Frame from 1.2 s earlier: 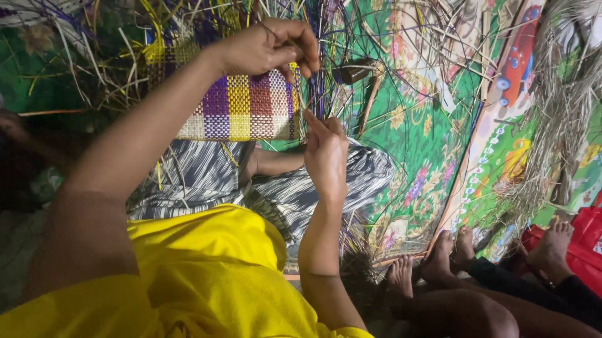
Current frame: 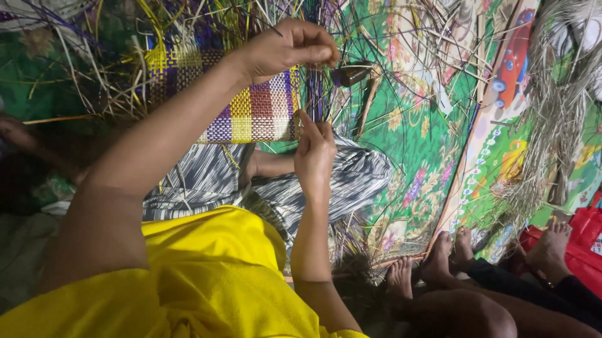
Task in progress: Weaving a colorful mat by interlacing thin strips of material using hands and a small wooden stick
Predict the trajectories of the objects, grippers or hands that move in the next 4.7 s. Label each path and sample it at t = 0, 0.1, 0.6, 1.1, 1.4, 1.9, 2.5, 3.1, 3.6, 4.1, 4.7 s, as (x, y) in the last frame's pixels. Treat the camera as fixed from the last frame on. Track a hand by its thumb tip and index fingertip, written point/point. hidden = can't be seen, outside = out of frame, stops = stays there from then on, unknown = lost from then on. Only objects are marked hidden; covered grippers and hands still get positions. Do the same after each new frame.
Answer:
colorful checkered woven mat: (229, 98) (228, 97) (225, 96) (223, 96) (232, 87) (270, 76) (256, 96) (240, 97) (238, 102) (230, 105) (239, 94)
left hand: (327, 59)/(336, 60) (325, 71)/(330, 73) (304, 78)/(300, 77) (310, 112)/(310, 122) (300, 160)/(312, 152) (312, 150)/(323, 147) (314, 136)/(326, 126) (298, 94)/(291, 94) (294, 100)/(286, 97) (294, 92)/(290, 86) (192, 89)/(191, 85)
right hand: (307, 136)/(301, 112) (306, 135)/(300, 112) (308, 139)/(303, 115) (316, 118)/(315, 107) (322, 106)/(325, 94) (301, 113)/(319, 97) (310, 121)/(319, 101) (304, 121)/(304, 119) (316, 129)/(316, 132) (325, 127)/(342, 109) (293, 108)/(298, 95)

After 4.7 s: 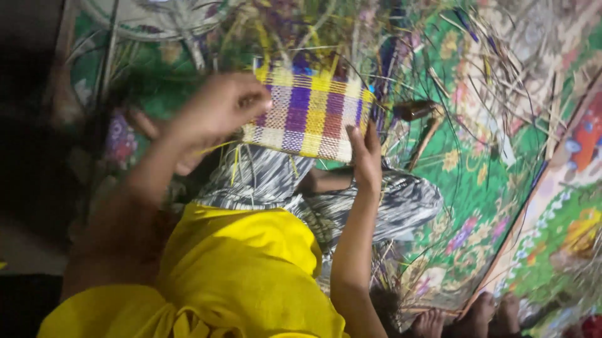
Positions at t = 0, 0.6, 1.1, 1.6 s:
colorful checkered woven mat: (306, 111) (308, 129) (310, 129) (307, 122)
left hand: (267, 104)/(268, 100) (288, 92)/(282, 65) (305, 82)/(298, 76) (304, 80)/(301, 74)
right hand: (354, 129)/(361, 117) (358, 151)/(375, 131) (369, 126)/(384, 118) (344, 138)/(342, 125)

